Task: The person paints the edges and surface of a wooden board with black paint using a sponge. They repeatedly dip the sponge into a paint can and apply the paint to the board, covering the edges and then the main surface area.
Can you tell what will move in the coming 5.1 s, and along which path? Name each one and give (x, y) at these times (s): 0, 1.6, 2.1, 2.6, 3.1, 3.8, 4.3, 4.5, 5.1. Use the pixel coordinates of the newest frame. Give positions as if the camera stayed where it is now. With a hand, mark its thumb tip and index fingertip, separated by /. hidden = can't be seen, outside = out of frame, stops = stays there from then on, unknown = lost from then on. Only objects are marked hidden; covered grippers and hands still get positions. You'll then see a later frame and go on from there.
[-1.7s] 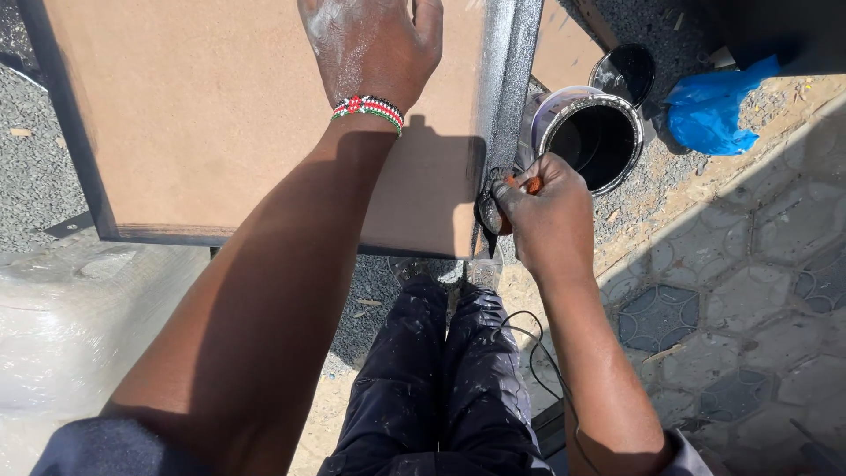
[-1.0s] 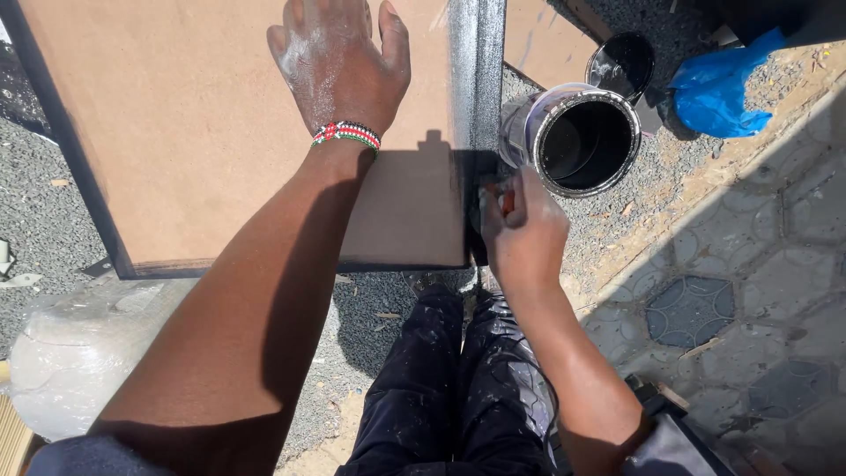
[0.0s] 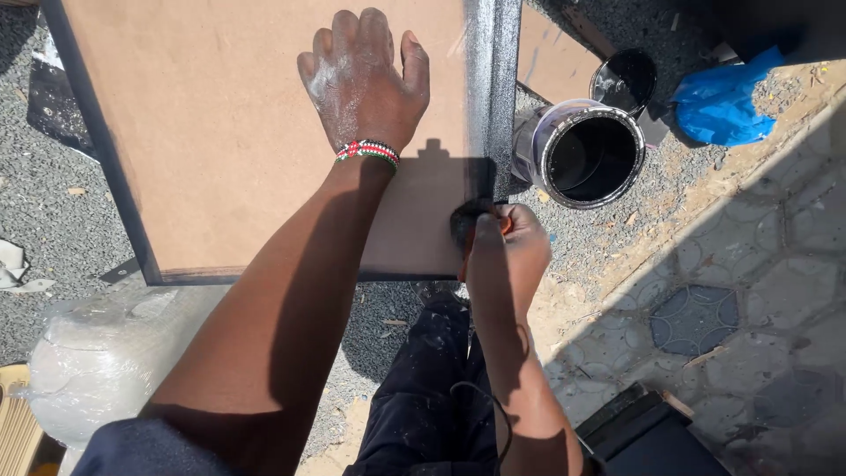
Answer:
orange sponge soaked in black paint: (476, 223) (509, 278) (491, 283) (488, 295) (496, 286) (510, 187) (492, 322) (516, 306) (553, 60)
left hand: (405, 38)/(381, 42) (413, 54)/(392, 87) (429, 103)/(395, 84) (429, 104)/(396, 76) unknown
right hand: (488, 219)/(479, 231) (501, 284)/(511, 282) (488, 278)/(495, 295) (478, 290)/(495, 311) (486, 282)/(495, 293) (500, 174)/(517, 198) (481, 313)/(496, 322) (509, 296)/(505, 299) (554, 51)/(566, 59)

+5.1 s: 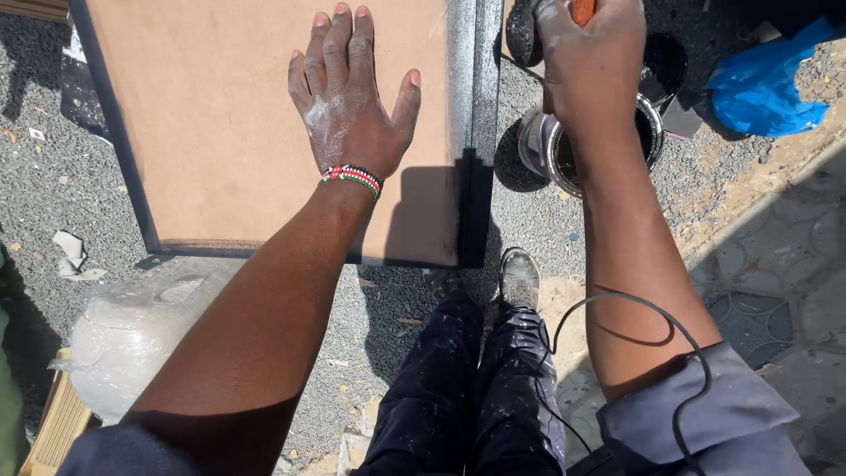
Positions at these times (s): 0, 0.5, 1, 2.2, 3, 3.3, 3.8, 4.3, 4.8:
orange sponge soaked in black paint: (535, 26) (462, 314) (516, 145) (522, 218) (507, 170) outside outside (408, 115) (519, 130)
left hand: (414, 77)/(361, 13) (413, 79)/(359, 19) (412, 82)/(358, 14) (416, 94)/(369, 30) (354, 55)/(317, 58) (357, 41)/outside (367, 9)/outside outside (372, 0)/outside
right hand: (536, 17)/(548, 24) (462, 298)/(467, 310) (510, 124)/(500, 114) (531, 200)/(519, 203) (498, 154)/(498, 146) outside outside (415, 119)/(422, 115) (525, 129)/(525, 132)

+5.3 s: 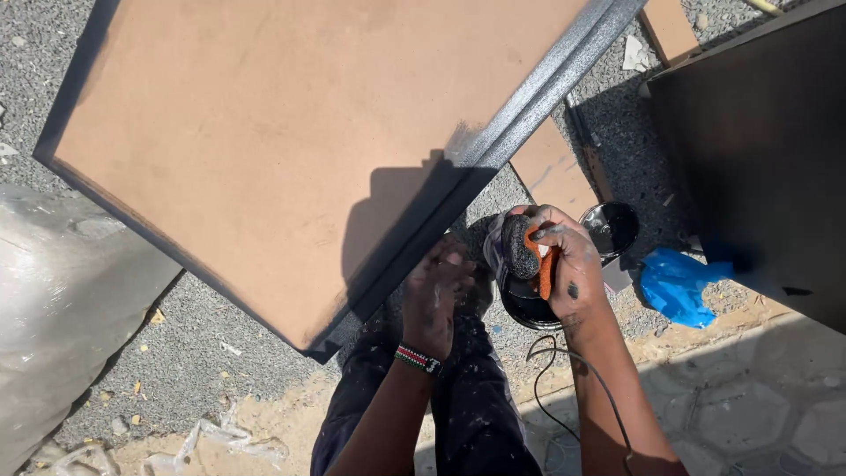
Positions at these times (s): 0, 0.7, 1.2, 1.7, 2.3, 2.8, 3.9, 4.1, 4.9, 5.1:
orange sponge soaked in black paint: (526, 249) (484, 269) (537, 292) (542, 263) (526, 285) (546, 305) (567, 341) (596, 332) (649, 287) (638, 310)
open purple can of black paint: (535, 291) (535, 291) (535, 291) (535, 291) (535, 291) (541, 272) (541, 268) (547, 259) (564, 286) (559, 310)
left hand: (459, 261)/(456, 241) (412, 266)/(412, 243) (467, 273)/(479, 268) (473, 292)/(479, 290) (492, 282)/(490, 276) (495, 275)/(497, 265) (488, 252)/(491, 246) (491, 242)/(491, 237) (514, 279)/(519, 281) (511, 307)/(518, 304)
right hand: (535, 236)/(531, 223) (493, 242)/(470, 228) (538, 286)/(543, 281) (537, 269)/(545, 266) (524, 279)/(525, 281) (550, 301)/(551, 293) (569, 332)/(568, 311) (590, 336)/(597, 325) (630, 295)/(626, 296) (631, 315)/(619, 305)

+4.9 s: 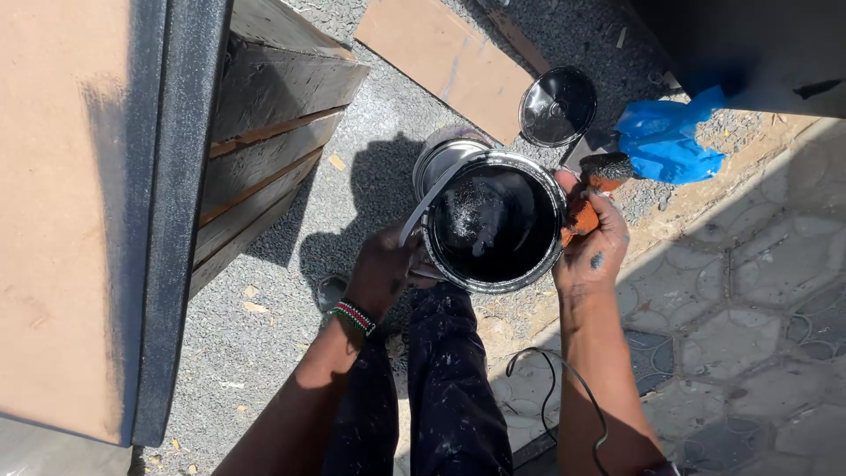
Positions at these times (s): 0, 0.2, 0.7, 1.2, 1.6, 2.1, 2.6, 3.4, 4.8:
orange sponge soaked in black paint: (599, 181) (597, 217) (580, 212) (559, 240) (549, 210) (551, 184) (454, 201) (453, 226) (261, 212)
open purple can of black paint: (493, 221) (500, 253) (483, 247) (470, 277) (461, 252) (465, 207) (454, 214) stops
left hand: (420, 239)/(433, 237) (429, 276)/(444, 265) (416, 270)/(422, 246) (402, 293)/(404, 270) (399, 293)/(399, 251) (405, 242)/(402, 221) (387, 248)/(386, 228) (380, 249)/(389, 233) outside/(16, 359)
right hand: (578, 201)/(572, 205) (590, 227)/(572, 220) (571, 232)/(557, 217) (551, 252)/(532, 233) (538, 230)/(526, 213) (544, 212)/(556, 178) (455, 208)/(459, 193) (455, 224)/(453, 220) (262, 215)/(247, 190)

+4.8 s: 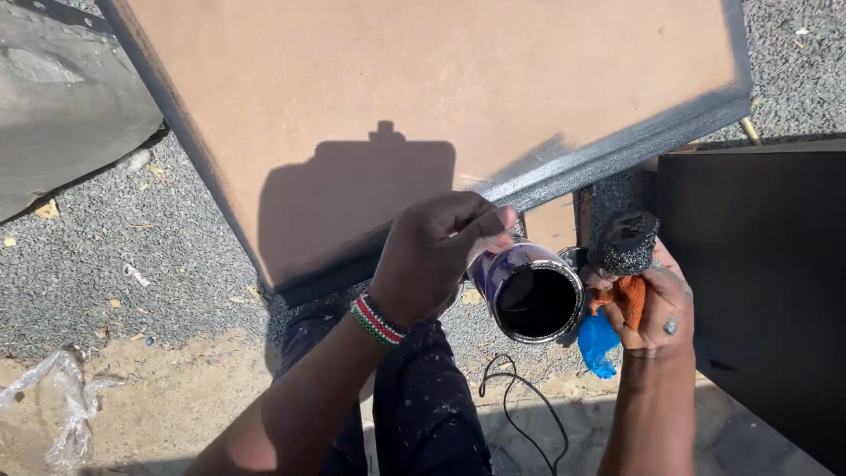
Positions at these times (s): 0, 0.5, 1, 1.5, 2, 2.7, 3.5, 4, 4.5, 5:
orange sponge soaked in black paint: (624, 258) (636, 102) (782, 45) (744, 36) (571, 99) (664, 21) (533, 300) (528, 297) (514, 306) (517, 313)
left hand: (511, 214)/(510, 237) (520, 38)/(467, 67) (527, 12)/(478, 56) outside/(486, 25) (537, 12)/(475, 20) (526, 17)/(471, 41) (525, 88)/(480, 128) (491, 276)/(491, 281) (491, 282)/(491, 275) (497, 291)/(494, 280)
right hand: (629, 261)/(621, 243) (616, 120)/(620, 126) (754, 56)/(759, 44) (735, 52)/(740, 52) (597, 103)/(599, 113) (670, 30)/(669, 33) (538, 296)/(536, 299) (524, 300)/(526, 295) (533, 300)/(526, 300) (516, 314)/(513, 311)

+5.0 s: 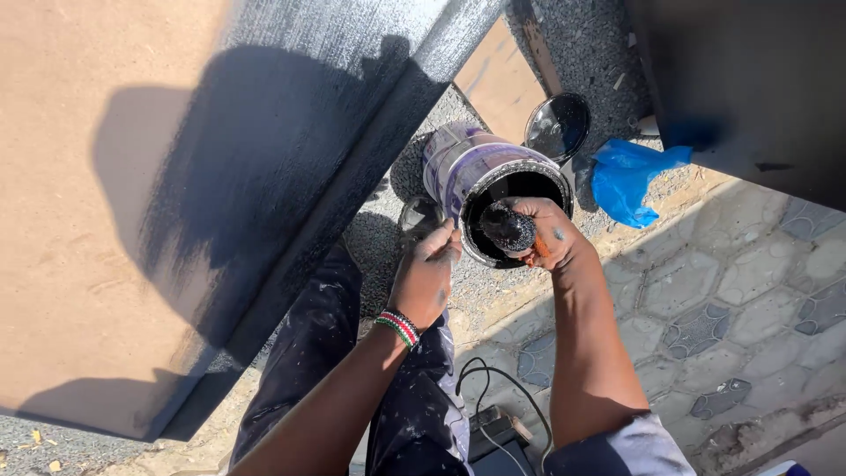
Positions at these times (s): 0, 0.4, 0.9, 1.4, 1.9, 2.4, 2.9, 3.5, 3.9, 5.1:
orange sponge soaked in black paint: (510, 230) (529, 4) (129, 70) (185, 128) outside outside outside (302, 281) (514, 217) (495, 232)
left hand: (462, 241)/(457, 220) outside/(93, 29) outside outside outside outside outside outside (468, 245)/(487, 288) (457, 235)/(447, 222)
right hand: (509, 234)/(505, 229) outside (195, 31)/(205, 22) (260, 11)/outside outside outside outside (292, 278)/(298, 267) (511, 224)/(515, 218) (500, 220)/(506, 223)

